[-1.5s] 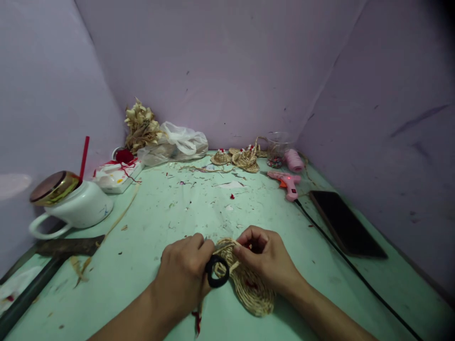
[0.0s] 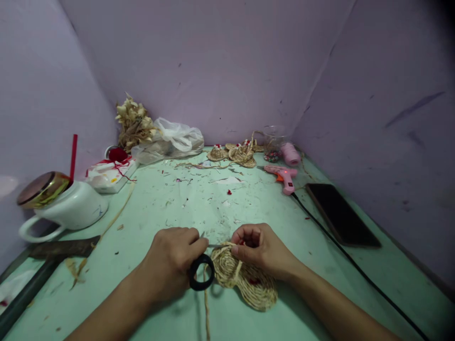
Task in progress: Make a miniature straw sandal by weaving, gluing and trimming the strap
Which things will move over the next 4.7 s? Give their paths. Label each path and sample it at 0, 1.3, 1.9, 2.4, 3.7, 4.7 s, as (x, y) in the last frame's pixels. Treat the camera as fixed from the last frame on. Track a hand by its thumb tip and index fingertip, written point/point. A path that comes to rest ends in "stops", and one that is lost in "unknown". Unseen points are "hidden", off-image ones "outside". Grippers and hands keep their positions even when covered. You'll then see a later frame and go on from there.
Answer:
black-handled scissors: (200, 256) (198, 246) (204, 254) (210, 259) (169, 226) (169, 226)
miniature woven straw sandal: (245, 278) (245, 267) (246, 272) (248, 278) (234, 293) (231, 301)
left hand: (197, 251)/(208, 250) (196, 249)/(211, 246) (198, 257)/(203, 257) (209, 259)/(216, 260) (217, 255)/(220, 254) (224, 269)/(227, 272)
right hand: (228, 250)/(233, 249) (232, 243)/(237, 242) (229, 247)/(235, 246) (229, 244)/(233, 245) (226, 256)/(215, 251) (229, 268)/(231, 278)

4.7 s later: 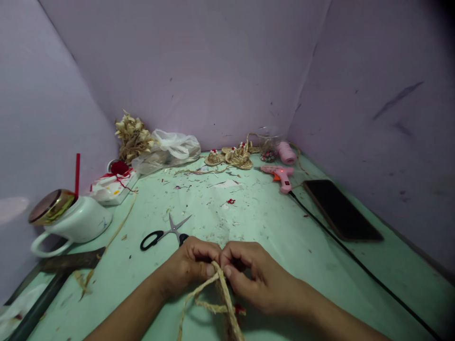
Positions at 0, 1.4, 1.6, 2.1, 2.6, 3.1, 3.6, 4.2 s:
miniature woven straw sandal: (228, 303) (228, 298) (227, 293) (215, 301) (214, 305) (213, 306) (214, 294) (209, 301)
left hand: (220, 272)/(225, 276) (218, 259)/(221, 256) (222, 261)/(224, 256) (219, 262)/(222, 263) (222, 267)/(223, 263) (219, 269)/(222, 261) (217, 254)/(218, 251) (214, 264)/(217, 255)
right hand: (225, 271)/(228, 281) (225, 252)/(223, 261) (224, 248)/(227, 257) (221, 256)/(228, 266) (223, 261)/(228, 274) (223, 264)/(227, 275) (218, 258)/(224, 257) (218, 264)/(225, 268)

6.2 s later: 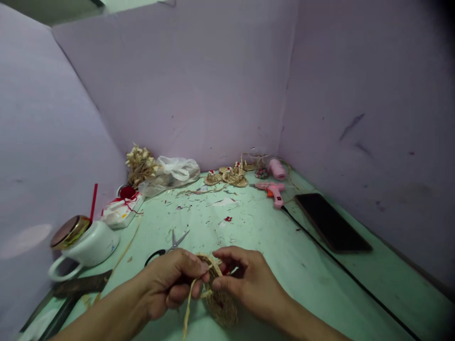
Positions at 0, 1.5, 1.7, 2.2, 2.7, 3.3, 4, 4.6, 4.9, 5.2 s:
miniature woven straw sandal: (220, 292) (219, 277) (217, 277) (219, 278) (219, 267) (219, 264) (221, 263) stops
left hand: (207, 267)/(207, 281) (208, 259)/(217, 263) (197, 255)/(208, 251) (210, 259)/(209, 262) (211, 260)/(212, 261) (206, 259)/(209, 258) (212, 255)/(213, 257) (211, 253)/(212, 255) (212, 254)/(215, 259) (214, 256)/(215, 264)
right hand: (215, 286)/(210, 258) (219, 264)/(228, 252) (220, 259)/(229, 249) (221, 249)/(227, 247) (222, 257)/(231, 243) (225, 251)/(231, 238) (223, 253)/(230, 239) (227, 244)/(230, 237) (228, 245)/(228, 235) (228, 251)/(229, 235)

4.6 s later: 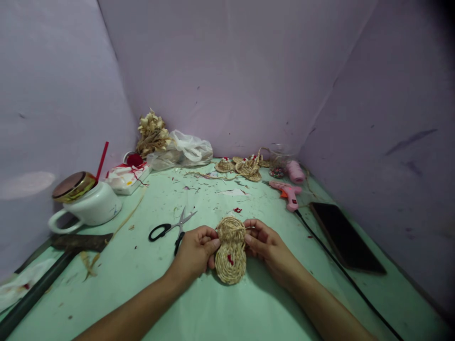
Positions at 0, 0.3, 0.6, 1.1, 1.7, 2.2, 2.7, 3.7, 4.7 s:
miniature woven straw sandal: (230, 251) (231, 250) (234, 252) (236, 252) (238, 254) (236, 257) stops
left hand: (220, 239)/(220, 241) (221, 241)/(222, 246) (224, 243)/(223, 251) (226, 244)/(226, 252) (228, 248)/(226, 257) (225, 247)/(225, 255) (226, 249)/(225, 255) (223, 246)/(226, 254) (223, 247)/(227, 253)
right hand: (243, 235)/(244, 228) (244, 236)/(242, 226) (243, 242)/(242, 226) (247, 235)/(244, 227) (247, 241)/(246, 227) (251, 237)/(246, 222) (243, 245)/(239, 237) (246, 238)/(250, 239) (246, 236)/(241, 230)

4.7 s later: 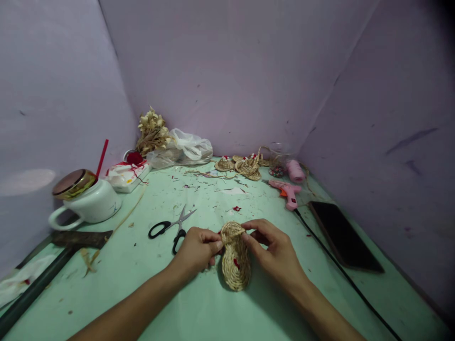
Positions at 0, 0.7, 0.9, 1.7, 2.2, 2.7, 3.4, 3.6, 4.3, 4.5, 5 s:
left hand: (222, 245)/(226, 251) (222, 243)/(224, 249) (224, 242)/(224, 248) (228, 242)/(224, 248) (226, 243)/(223, 250) (225, 243)/(224, 249) (229, 242)/(226, 246) (230, 244)/(231, 245) (235, 261)/(238, 254) (231, 258)/(235, 252) (221, 259)/(229, 258)
right hand: (245, 234)/(240, 228) (250, 229)/(246, 225) (246, 239)/(245, 227) (245, 232)/(245, 226) (245, 240)/(245, 226) (245, 241)/(244, 225) (248, 241)/(241, 229) (239, 246)/(231, 239) (242, 238)/(243, 240) (243, 241)/(246, 246) (247, 231)/(246, 238)

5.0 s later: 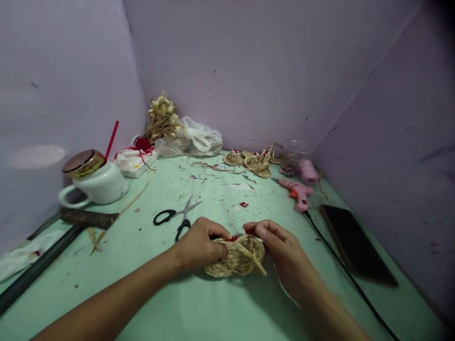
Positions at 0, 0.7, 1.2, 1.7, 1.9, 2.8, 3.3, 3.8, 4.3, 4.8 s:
black-handled scissors: (181, 215) (181, 215) (181, 215) (181, 214) (180, 215) (180, 187) (205, 229) (218, 254) (218, 261) (223, 262)
miniature woven straw sandal: (236, 257) (236, 252) (235, 239) stops
left hand: (227, 253)/(235, 253) (222, 241)/(233, 237) (205, 211)/(207, 212) (167, 219)/(174, 215) (169, 216)/(178, 212) (194, 193)/(187, 184) (204, 226)/(213, 220) (217, 245)/(225, 235) (216, 254)/(224, 243) (222, 257)/(225, 257)
right hand: (257, 228)/(254, 235) (250, 245)/(240, 231) (243, 239)/(248, 234) (243, 238)/(246, 225) (244, 236)/(244, 222) (245, 235)/(246, 216) (243, 236)/(242, 225) (244, 238)/(243, 231) (244, 242)/(241, 233) (245, 245)/(240, 238)

